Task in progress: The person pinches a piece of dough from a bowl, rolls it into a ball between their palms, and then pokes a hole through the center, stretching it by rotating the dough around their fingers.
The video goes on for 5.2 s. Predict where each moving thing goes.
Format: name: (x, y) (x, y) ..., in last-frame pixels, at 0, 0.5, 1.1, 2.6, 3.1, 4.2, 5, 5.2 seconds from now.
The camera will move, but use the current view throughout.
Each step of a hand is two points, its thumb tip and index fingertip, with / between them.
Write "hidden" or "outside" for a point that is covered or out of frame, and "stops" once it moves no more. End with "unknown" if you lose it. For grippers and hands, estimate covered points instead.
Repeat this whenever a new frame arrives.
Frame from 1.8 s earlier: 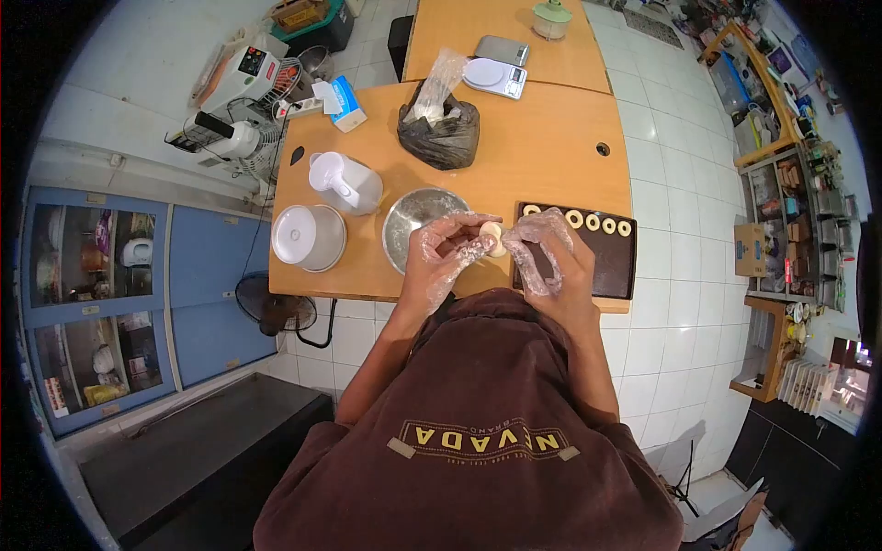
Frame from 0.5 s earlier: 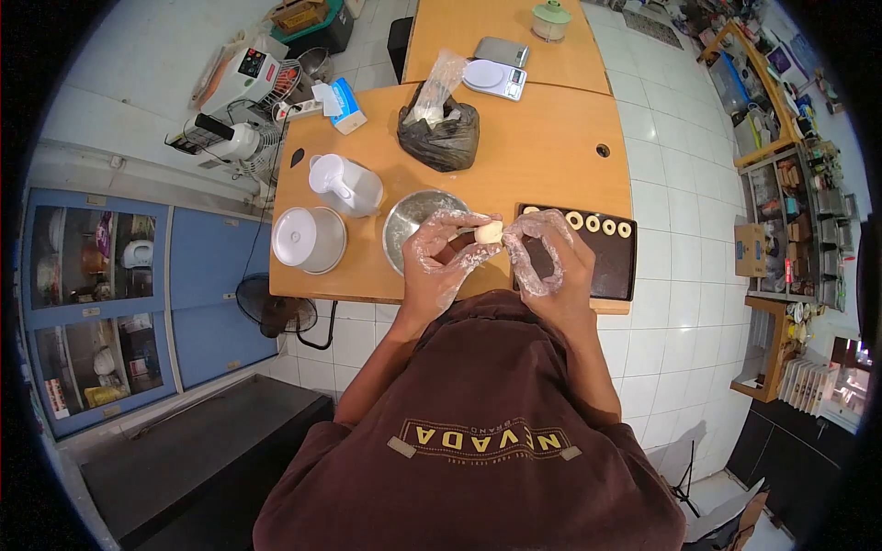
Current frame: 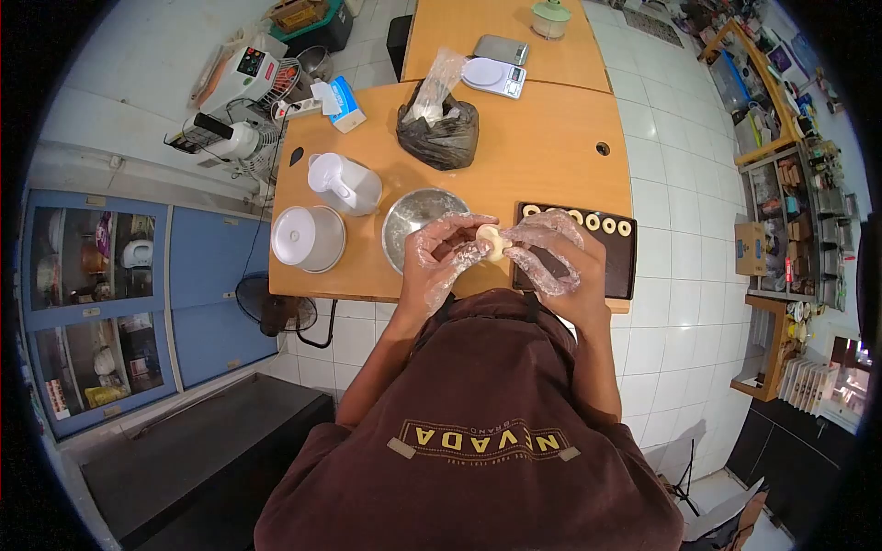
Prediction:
left hand: (487, 245)/(487, 220) (486, 251)/(485, 220) (483, 243)/(479, 214) (481, 242)/(488, 215) (474, 230)/(489, 219) (482, 229)/(503, 230) (486, 231)/(495, 233) (488, 233)/(497, 232)

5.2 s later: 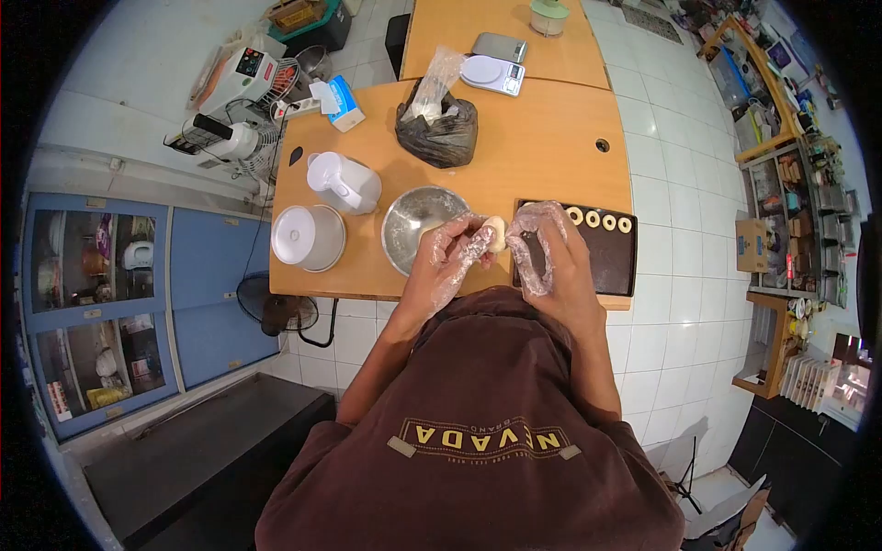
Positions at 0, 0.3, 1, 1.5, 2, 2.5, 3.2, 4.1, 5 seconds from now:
small piece of pale dough: (495, 233) (489, 231) (486, 233) (485, 231) (484, 235) (486, 234) (481, 234) (481, 233) (490, 253)
left hand: (486, 231)/(496, 231) (477, 229)/(489, 227) (474, 241)/(484, 219) (484, 246)/(483, 221) (478, 246)/(480, 224) (483, 247)/(483, 223) (464, 233)/(477, 220) (462, 223)/(479, 222) (482, 249)/(485, 235)
right hand: (519, 250)/(522, 220) (511, 246)/(515, 222) (506, 241)/(510, 221) (502, 242)/(511, 216) (505, 243)/(511, 216) (509, 242)/(513, 222) (503, 242)/(505, 217) (506, 245)/(505, 226) (512, 244)/(515, 223)

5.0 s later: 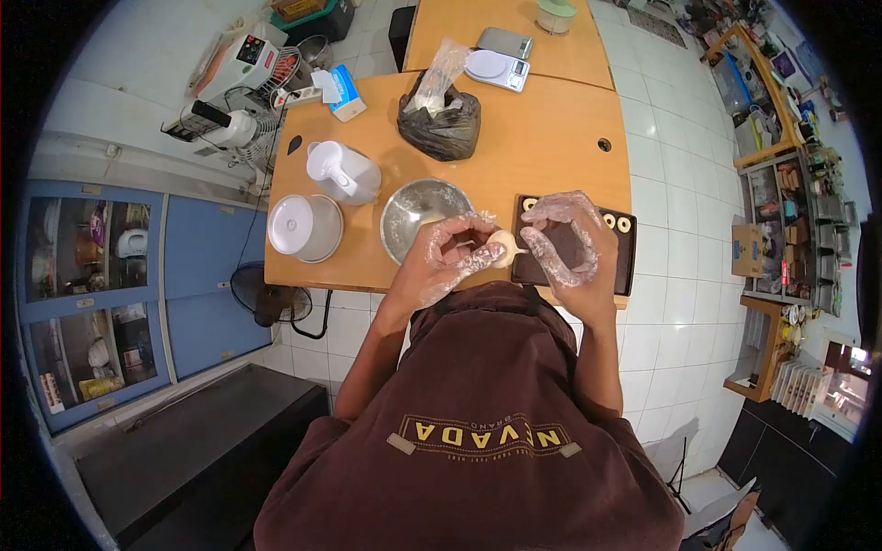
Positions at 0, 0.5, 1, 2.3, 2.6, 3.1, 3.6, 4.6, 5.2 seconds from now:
small piece of pale dough: (502, 248) (492, 237) (496, 229) (491, 218) (491, 220) (486, 213) (487, 212) (450, 248) (403, 248)
left hand: (495, 243)/(497, 229) (469, 226)/(486, 220) (483, 227)/(488, 214) (483, 229)/(484, 200) (486, 233)/(483, 204) (476, 223)/(473, 201) (473, 220)/(473, 199) (427, 191)/(476, 178) (380, 204)/(425, 164)
right hand: (527, 239)/(531, 218) (514, 247)/(516, 219) (514, 239)/(518, 214) (513, 237)/(520, 217) (514, 237)/(522, 215) (507, 255)/(506, 232) (509, 249)/(507, 227) (455, 265)/(462, 215) (392, 223)/(409, 138)

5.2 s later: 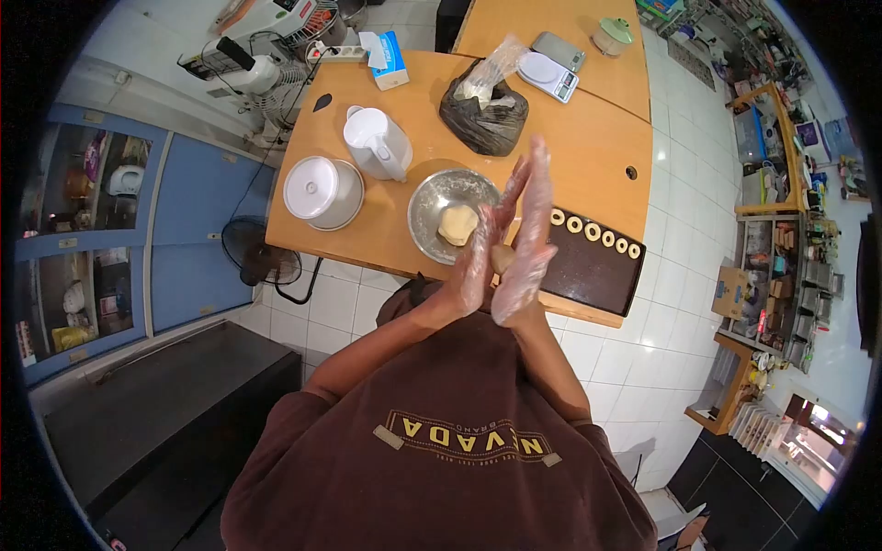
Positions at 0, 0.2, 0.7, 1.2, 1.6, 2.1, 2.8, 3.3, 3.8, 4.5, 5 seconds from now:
small piece of pale dough: (502, 258) (483, 244) (419, 224) (408, 248) (406, 225) (415, 230) (405, 219) (403, 211) (402, 218) (383, 219) (368, 229)
left hand: (484, 207)/(522, 173) (463, 187)/(507, 150) (370, 162)/(456, 104) (366, 188)/(472, 146) (343, 144)/(447, 96) (360, 176)/(464, 136) (356, 152)/(453, 105) (336, 164)/(453, 107) (319, 182)/(453, 120) (308, 163)/(430, 100) (284, 180)/(414, 103)
right hand: (522, 240)/(532, 150) (533, 235)/(528, 143) (468, 227)/(490, 127) (382, 201)/(494, 157) (436, 257)/(479, 161) (460, 240)/(502, 145) (444, 242)/(484, 149) (426, 221)/(486, 138) (432, 223)/(501, 134) (410, 237)/(467, 149) (380, 246)/(452, 159)

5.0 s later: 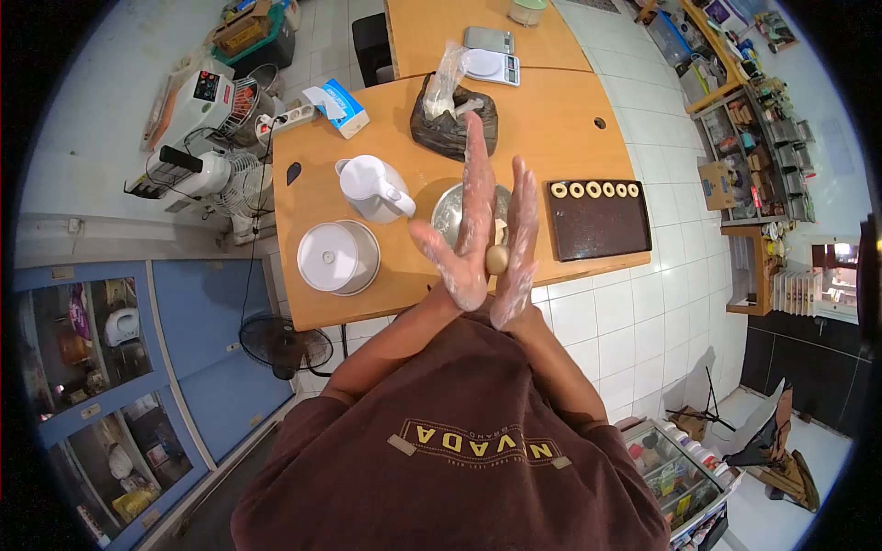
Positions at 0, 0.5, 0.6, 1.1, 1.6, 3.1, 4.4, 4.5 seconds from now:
small piece of pale dough: (496, 259) (497, 265) (491, 263) (496, 245) (524, 206) (672, 204) (689, 218) (678, 225)
left hand: (400, 239)/(478, 125) (404, 269)/(471, 134) (418, 243)/(468, 126) (412, 228)/(452, 111) (428, 197)/(444, 91) (663, 192)/(603, 110) (692, 225)/(639, 126) (645, 209)/(607, 137)
right hand: (520, 269)/(528, 169) (520, 263)/(522, 175) (508, 305)/(513, 191) (520, 283)/(512, 177) (561, 233)/(515, 131) (693, 230)/(645, 150) (700, 226)/(667, 152) (709, 250)/(676, 170)

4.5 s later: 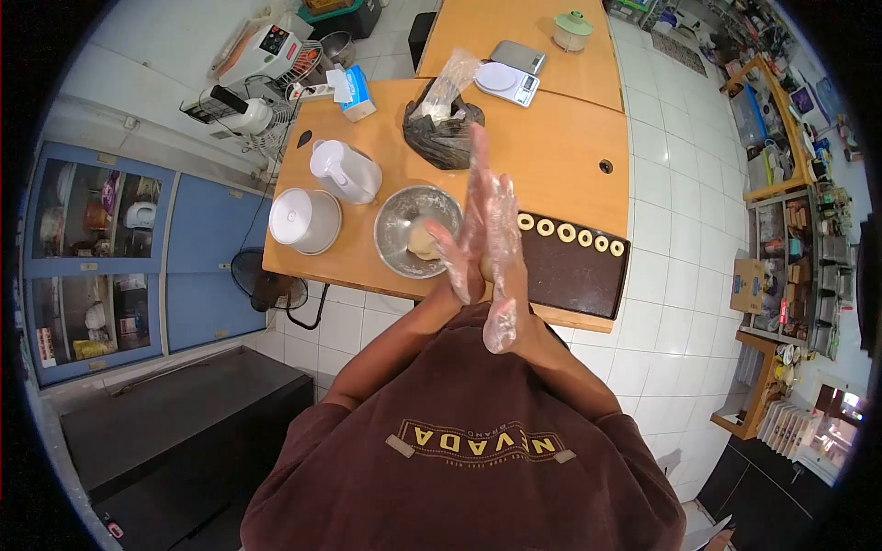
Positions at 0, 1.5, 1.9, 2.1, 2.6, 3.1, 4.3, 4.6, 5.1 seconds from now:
small piece of pale dough: (487, 267) (475, 254) (482, 248) (480, 248) (486, 249) (481, 260) (477, 268) (453, 261) (415, 251)
left hand: (408, 229)/(469, 153) (412, 183)/(491, 155) (448, 184)/(519, 170) (455, 184)/(520, 172) (441, 186)/(509, 164) (431, 185)/(510, 163) unknown
right hand: (501, 311)/(490, 193) (483, 273)/(480, 243) (485, 264)/(491, 227) (493, 260)/(503, 219) (487, 261)/(503, 212) (481, 263)/(518, 211) (474, 268)/(524, 216) (475, 255)/(513, 208) (409, 250)/(459, 202)

